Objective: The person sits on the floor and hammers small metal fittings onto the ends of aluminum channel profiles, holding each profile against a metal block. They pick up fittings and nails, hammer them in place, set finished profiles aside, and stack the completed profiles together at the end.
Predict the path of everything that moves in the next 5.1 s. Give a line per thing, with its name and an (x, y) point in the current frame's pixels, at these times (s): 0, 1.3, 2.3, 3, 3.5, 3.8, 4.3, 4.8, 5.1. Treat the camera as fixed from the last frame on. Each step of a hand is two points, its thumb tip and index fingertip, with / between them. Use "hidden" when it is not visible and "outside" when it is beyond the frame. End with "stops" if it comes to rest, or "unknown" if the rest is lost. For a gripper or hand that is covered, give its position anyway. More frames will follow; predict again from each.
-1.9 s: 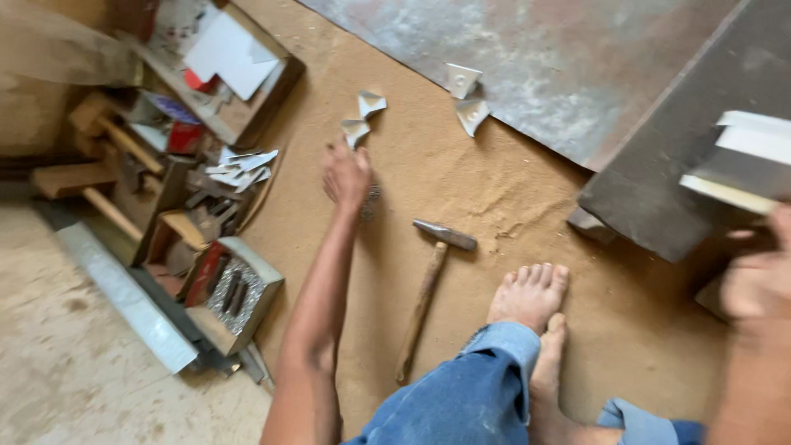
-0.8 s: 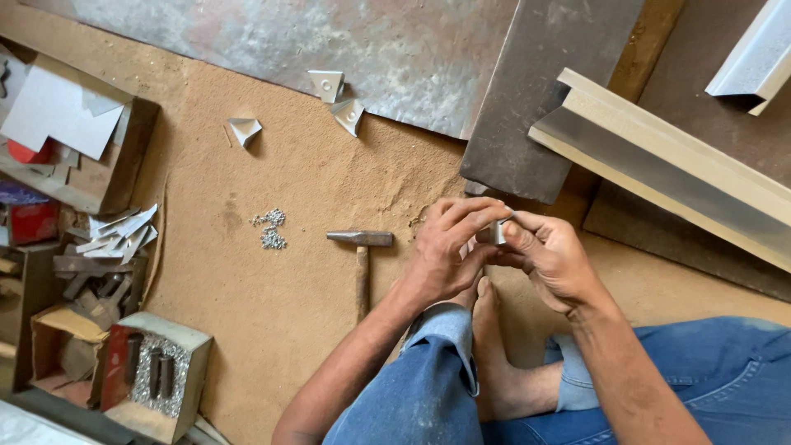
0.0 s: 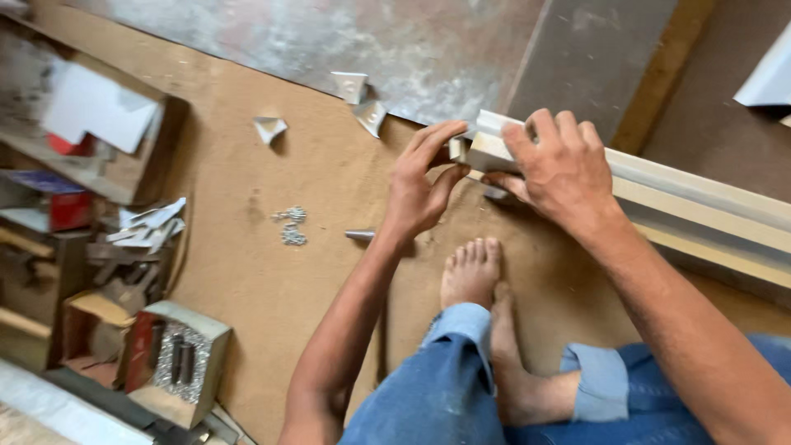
wooden-handled hammer: (378, 282) (374, 259) (385, 213) (405, 255) (405, 255) (405, 255) (385, 268) (501, 244) (511, 272)
long aluminum channel profile: (649, 204) (634, 155) (665, 121) (586, 78) (654, 130) (661, 148) (623, 145) (613, 145) (606, 146)
small metal corner fitting: (459, 150) (459, 108) (470, 125) hidden hidden hidden hidden hidden hidden
left hand: (458, 172)/(461, 128) (383, 263)/(375, 251) (388, 216)/(379, 183) (292, 228)/(288, 232) (447, 238)/(447, 233) (563, 210)/(560, 201) (389, 296)/(376, 298) (467, 275)/(445, 260) (475, 280)/(451, 268)
right hand: (497, 174)/(522, 127) (440, 130)/(456, 92) (458, 149)/(463, 113) (507, 177)/(540, 118) (573, 187)/(629, 146) (584, 229)/(629, 184) (532, 212)/(573, 178) (527, 207)/(569, 178) (527, 205)/(565, 176)

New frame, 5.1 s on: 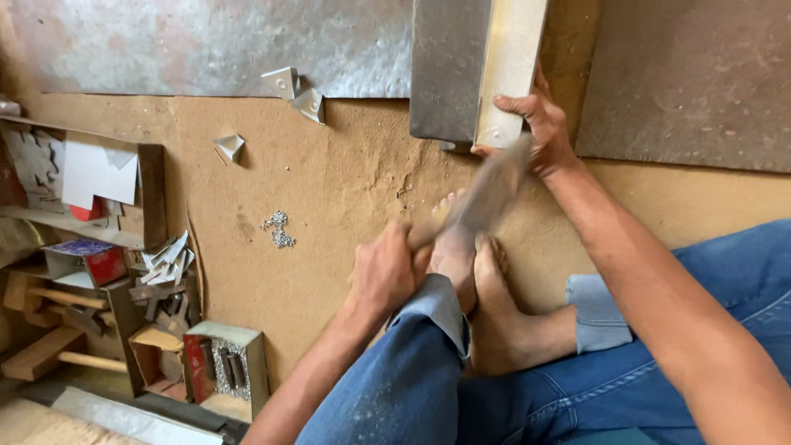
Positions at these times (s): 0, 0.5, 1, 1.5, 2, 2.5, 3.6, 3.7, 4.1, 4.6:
wooden-handled hammer: (455, 216) (417, 307) (445, 175) (360, 225) stops
long aluminum channel profile: (513, 56) (509, 45) (515, 19) (467, 34) (466, 43) (466, 43) (470, 29) (431, 50) (416, 61) (432, 54)
left hand: (430, 234)/(407, 228) (450, 260)/(429, 230) (423, 219)/(406, 212) (298, 185)/(289, 178) (284, 170)/(279, 168) (284, 165)/(283, 167) (459, 118)/(420, 82) (425, 133)/(393, 97) (418, 136)/(412, 110) (428, 137)/(416, 112)
right hand: (471, 144)/(496, 101) (485, 126)/(487, 93) (495, 164)/(489, 93) (468, 127)/(457, 62) (524, 137)/(565, 80) (534, 122)/(565, 78) outside/(504, 6) outside/(473, 17) (423, 11)/(437, 19) (440, 145)/(419, 80)

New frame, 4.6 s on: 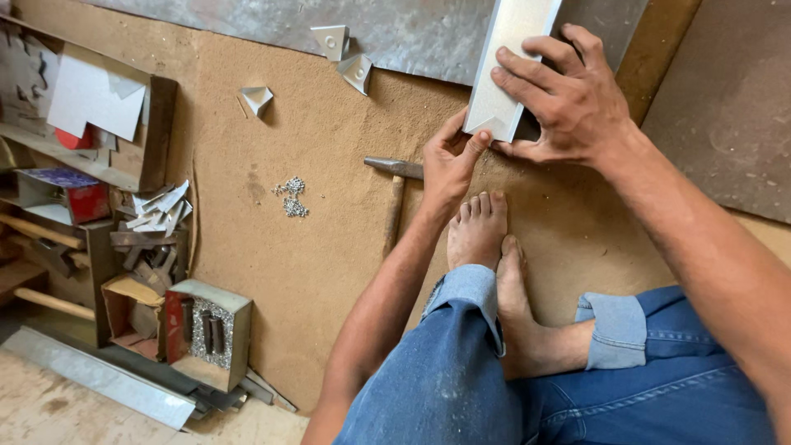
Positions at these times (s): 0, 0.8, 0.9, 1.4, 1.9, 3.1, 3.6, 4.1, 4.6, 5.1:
wooden-handled hammer: (394, 210) (449, 175) (446, 179) (427, 180) (397, 159) (522, 156) (363, 203) (350, 192) stops
long aluminum channel profile: (517, 49) (516, 36) (521, 25) (512, 40) (521, 30) (541, 34) (590, 20) outside (715, 1) (715, 1)
small metal corner fitting: (356, 72) (356, 72) (356, 72) (356, 72) (356, 72) (356, 72) (356, 72) (417, 136) (494, 170) (497, 172)
left hand: (485, 135)/(473, 105) (432, 223)/(408, 222) (432, 226)/(410, 227) (422, 226)/(406, 226) (415, 203)/(409, 193) (501, 184)/(469, 176) (398, 200)/(383, 190) (393, 137)/(403, 134) (499, 203)/(496, 143) (506, 210)/(503, 151)
right hand: (499, 146)/(499, 74) (504, 149)/(498, 72) (499, 150)/(498, 73) (504, 143)/(504, 76) (510, 150)/(501, 76) outside unknown

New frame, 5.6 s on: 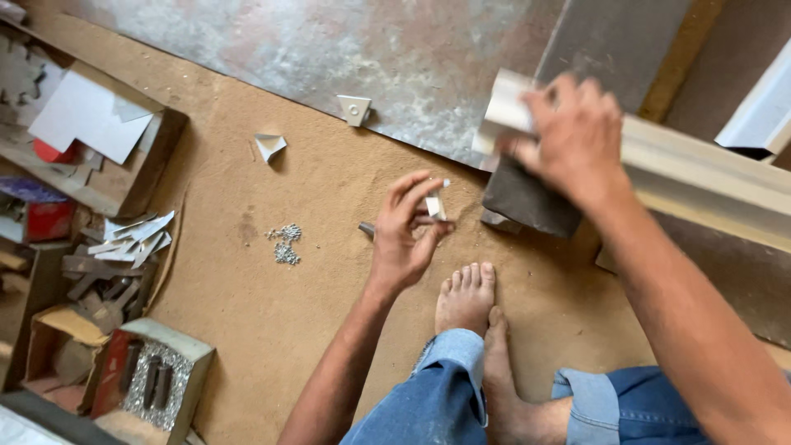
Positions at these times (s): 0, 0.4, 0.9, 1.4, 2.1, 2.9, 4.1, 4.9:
wooden-handled hammer: (368, 235) (368, 235) (368, 235) (381, 286) (388, 166) (392, 261) stops
long aluminum channel profile: (667, 167) (615, 178) (613, 181) (614, 170) (614, 162) (593, 98) (603, 161) (589, 177)
small metal corner fitting: (435, 201) (451, 155) (455, 154) (454, 130) (459, 127) hidden hidden hidden
left hand: (444, 226)/(439, 182) (451, 174)/(458, 135) (451, 170)/(458, 134) (385, 296)/(371, 294) (402, 182)/(398, 174) (320, 247)/(317, 247) (602, 150)/(582, 147) (481, 199)/(465, 193)
right hand: (503, 144)/(535, 89) (477, 186)/(496, 138) (470, 188)/(479, 127) (436, 154)/(451, 116) (438, 154)/(454, 110) (487, 194)/(498, 125) (554, 236)/(607, 202) (520, 235)/(565, 197)

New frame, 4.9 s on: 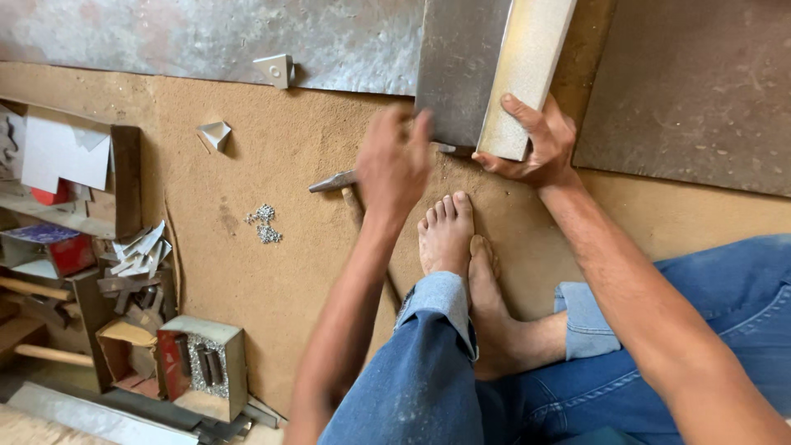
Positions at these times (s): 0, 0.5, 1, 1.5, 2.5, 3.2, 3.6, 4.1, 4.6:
wooden-handled hammer: (356, 216) (365, 235) (447, 230) (443, 194) (441, 179) (365, 227) stops
long aluminum channel profile: (531, 62) (528, 68) (522, 71) (528, 26) outside outside (482, 3) outside outside
left hand: (425, 125)/(410, 122) (369, 268)/(363, 268) (431, 238)/(409, 221) (430, 249)/(423, 227) (431, 215)/(410, 208) (258, 204)/(250, 206) (255, 215)/(244, 211) (330, 185)/(326, 179) (438, 129)/(426, 115)
right hand: (474, 153)/(509, 94) (469, 153)/(503, 99) (471, 144)/(502, 97) (477, 149)/(496, 84) (497, 138)/(501, 80) (476, 84)/(484, 33) (480, 102)/(500, 47) (494, 96)/(528, 41) (539, 90)/(555, 41)

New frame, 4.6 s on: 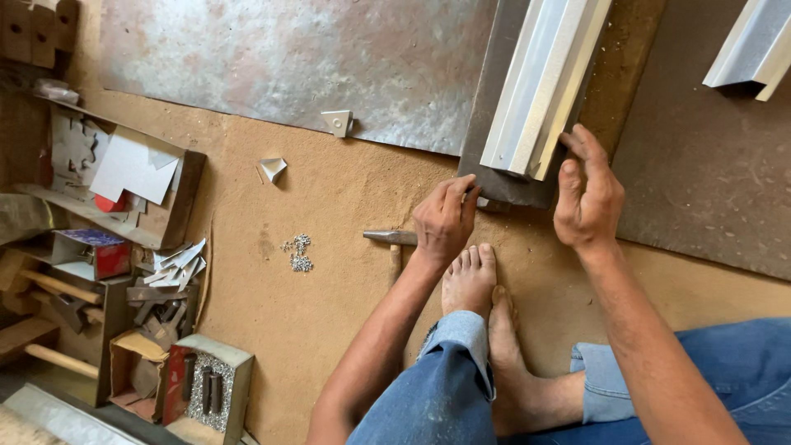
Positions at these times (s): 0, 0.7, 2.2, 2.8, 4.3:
wooden-handled hammer: (395, 266) (395, 266) (395, 266) (395, 258) (418, 236)
long aluminum channel profile: (546, 74) (496, 88) (491, 90) outside (481, 110)
left hand: (475, 187)/(467, 174) (476, 196)/(449, 163) (471, 202)/(467, 179) (410, 285)/(384, 284) (416, 264)/(398, 257)
right hand: (568, 164)/(582, 128) (512, 76)/(519, 113) (483, 216)/(476, 150) (483, 192)/(471, 140) (487, 210)/(472, 147)

